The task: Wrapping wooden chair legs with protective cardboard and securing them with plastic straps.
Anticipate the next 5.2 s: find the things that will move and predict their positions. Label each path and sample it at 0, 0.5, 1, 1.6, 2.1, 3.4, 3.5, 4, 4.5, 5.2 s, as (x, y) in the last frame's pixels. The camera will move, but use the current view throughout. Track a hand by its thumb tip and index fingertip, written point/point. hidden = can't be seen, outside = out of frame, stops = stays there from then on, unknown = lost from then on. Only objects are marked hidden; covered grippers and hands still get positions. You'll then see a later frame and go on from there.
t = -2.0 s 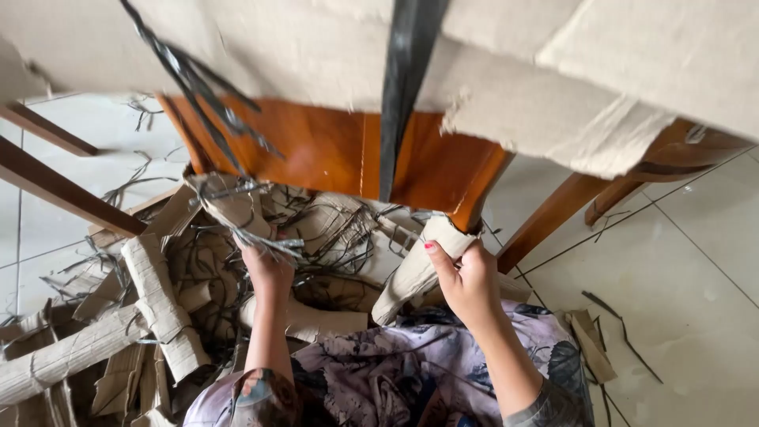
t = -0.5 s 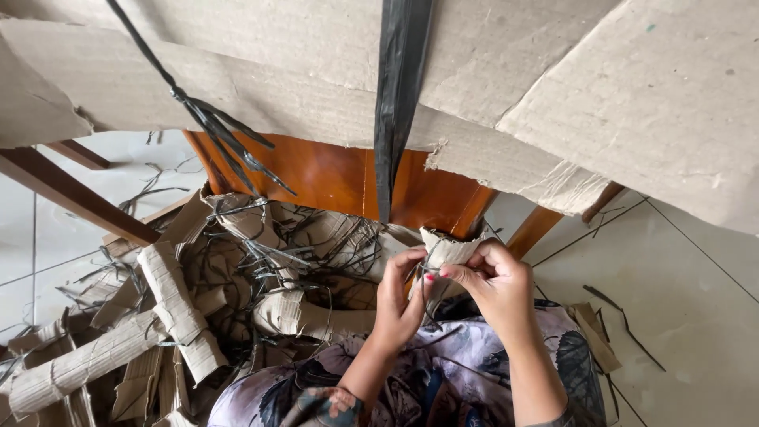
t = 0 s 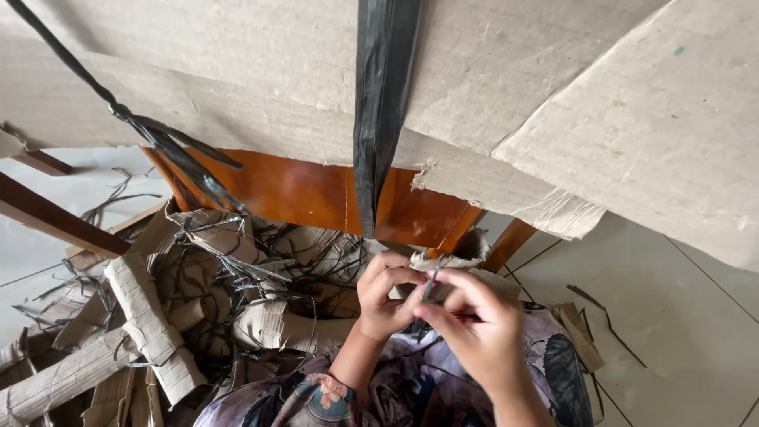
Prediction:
rolled cardboard leg sleeve: (445, 266) (431, 272) (434, 275) (430, 270) (416, 280) (445, 261) stops
thin black plastic strap: (432, 282) (429, 288) (480, 253) (451, 277) hidden (427, 311) (439, 315) (445, 298) (477, 298) (474, 292)
left hand: (430, 282)/(420, 278) (428, 276)/(420, 271) (428, 276)/(417, 273) (421, 271)/(419, 266) (431, 251)/(428, 242) (450, 315)/(460, 308) (451, 319)/(468, 317) (441, 306)/(433, 295) (459, 290)/(460, 281) (455, 294)/(461, 284)
right hand: (418, 312)/(433, 277) (445, 367)/(462, 383) (497, 258)/(491, 243) (437, 281)/(438, 269) (429, 272)/(445, 285) (460, 281)/(465, 274) (461, 304)/(455, 289) (460, 305)/(452, 300) (467, 315)/(499, 293) (493, 296)/(490, 286)

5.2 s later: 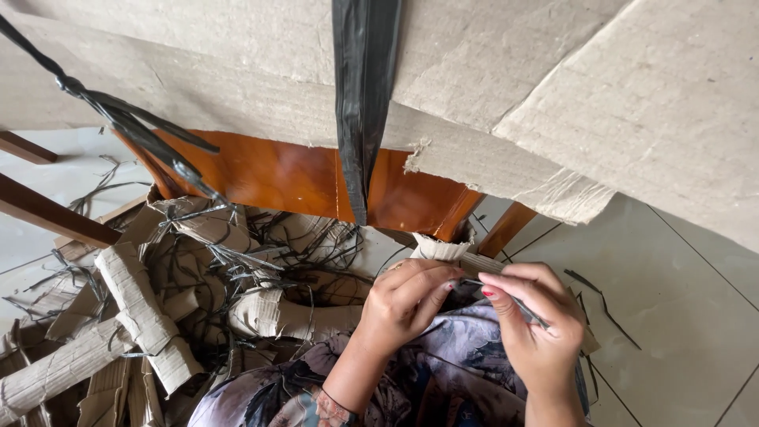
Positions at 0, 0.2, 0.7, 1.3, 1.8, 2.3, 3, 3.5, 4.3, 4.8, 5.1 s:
thin black plastic strap: (470, 281) (460, 280) (435, 303) (441, 304) (445, 294) (445, 291) (441, 283) (447, 265) (422, 263) (446, 268) (463, 272)
left hand: (450, 283)/(457, 272) (443, 279)/(448, 276) (443, 294)/(452, 293) (448, 290)/(454, 289) (445, 291)/(452, 286) (447, 286)/(447, 285) (426, 278)/(435, 278) (391, 247)/(402, 270) (421, 268)/(408, 246) (441, 273)/(427, 265) (429, 269)/(442, 270)
right hand: (489, 285)/(486, 275) (477, 288)/(477, 280) (455, 285)/(470, 259) (463, 289)/(464, 261) (467, 286)/(464, 280) (477, 295)/(468, 294) (469, 323)/(465, 326) (492, 290)/(489, 285) (445, 262)/(453, 268) (457, 272)/(456, 285) (449, 312)/(459, 320)

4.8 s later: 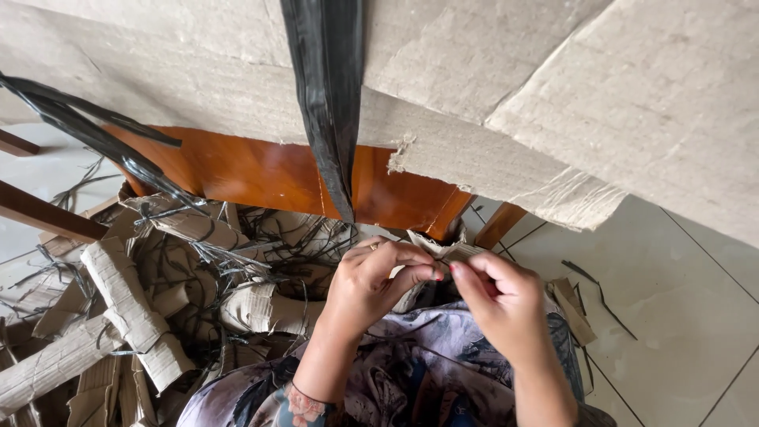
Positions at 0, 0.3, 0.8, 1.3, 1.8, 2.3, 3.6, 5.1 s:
thin black plastic strap: (444, 268) (459, 274) (443, 271) (432, 271) (444, 270) (437, 268) (436, 262) (430, 259)
left hand: (438, 274)/(424, 265) (426, 270)/(440, 271) (431, 275)/(436, 263) (429, 272)/(433, 261) (423, 309)/(436, 250) (430, 288)/(402, 234) (356, 258)/(360, 253) (362, 297)/(375, 291)
right hand: (455, 272)/(454, 285) (446, 316)/(457, 324) (459, 283)/(457, 277) (446, 282)/(450, 269) (458, 287)/(448, 274) (445, 276)/(439, 266) (475, 316)/(471, 273) (426, 320)/(419, 309)

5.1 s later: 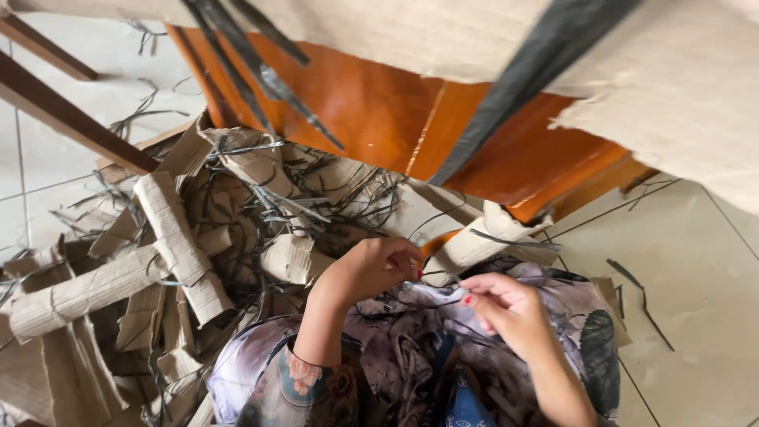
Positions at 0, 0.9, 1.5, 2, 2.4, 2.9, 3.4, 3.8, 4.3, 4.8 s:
rolled cardboard leg sleeve: (472, 247) (470, 241) (476, 238) (479, 236) (485, 237) (500, 233) stops
thin black plastic strap: (439, 275) (455, 253) (450, 213) (449, 236) (465, 267) (483, 267) (469, 280) (474, 283) (479, 275) (470, 274)
left hand: (408, 269)/(421, 264) (458, 237)/(450, 228) (467, 223)/(461, 192) (446, 242)/(449, 240) (467, 264)/(463, 265) (479, 265)/(479, 264) (473, 273)/(488, 262) (472, 272)/(481, 271) (474, 274)/(487, 269) (470, 277)/(471, 275)
right hand: (468, 301)/(462, 289) (463, 248)/(468, 242) (462, 242)/(464, 213) (459, 251)/(465, 219) (453, 248)/(468, 219) (488, 266)/(491, 266) (472, 296)/(470, 286) (478, 308)/(475, 297) (491, 310)/(482, 307) (495, 289)/(477, 283)

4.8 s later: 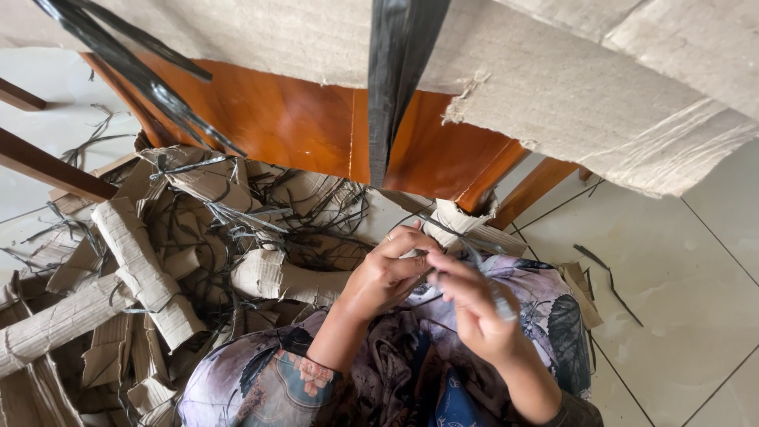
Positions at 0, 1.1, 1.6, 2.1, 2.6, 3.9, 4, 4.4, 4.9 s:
thin black plastic strap: (431, 270) (452, 266) (450, 270) (421, 263) (433, 264) (436, 262) (436, 262) (442, 260) (445, 268)
left hand: (431, 273)/(433, 272) (431, 265)/(440, 264) (426, 265)/(438, 263) (434, 255)/(438, 263) (440, 252)/(444, 260) (435, 266)/(443, 263) (436, 269)/(441, 265) (436, 264)/(441, 262) (433, 261)/(438, 262)
right hand: (456, 282)/(436, 279) (500, 306)/(497, 307) (475, 301)/(473, 298) (453, 279)/(458, 254) (438, 268)/(441, 262) (465, 261)/(467, 253) (468, 260)/(471, 253) (472, 279)/(461, 282) (468, 297)/(476, 313)

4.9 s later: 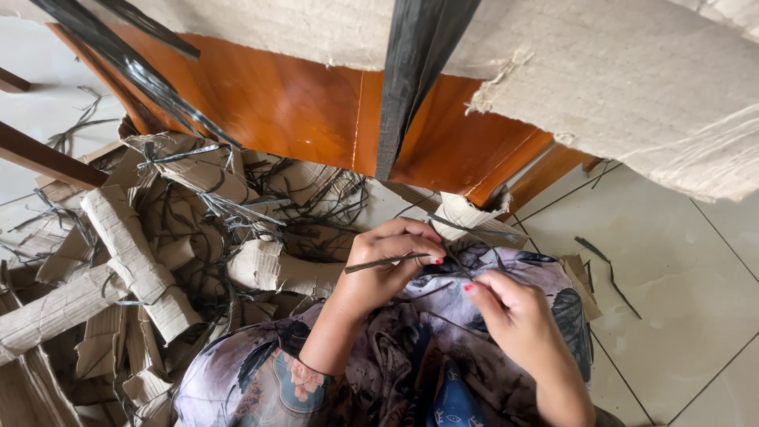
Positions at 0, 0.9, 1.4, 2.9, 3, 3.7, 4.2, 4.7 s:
thin black plastic strap: (448, 261) (436, 240) (448, 243) (458, 270) (461, 270) (473, 254) (468, 245) (465, 237)
left hand: (436, 254)/(442, 255) (406, 217)/(414, 248) (432, 241)/(436, 243) (437, 296)/(455, 259) (437, 294)/(461, 258) (443, 248)/(463, 248) (454, 255)/(469, 237) (448, 249)/(447, 240)
right hand: (471, 291)/(478, 307) (468, 236)/(486, 256) (460, 241)/(484, 260) (453, 325)/(458, 317) (452, 326)/(457, 318) (461, 267)/(495, 247) (461, 249)/(463, 254) (459, 244)/(458, 245)

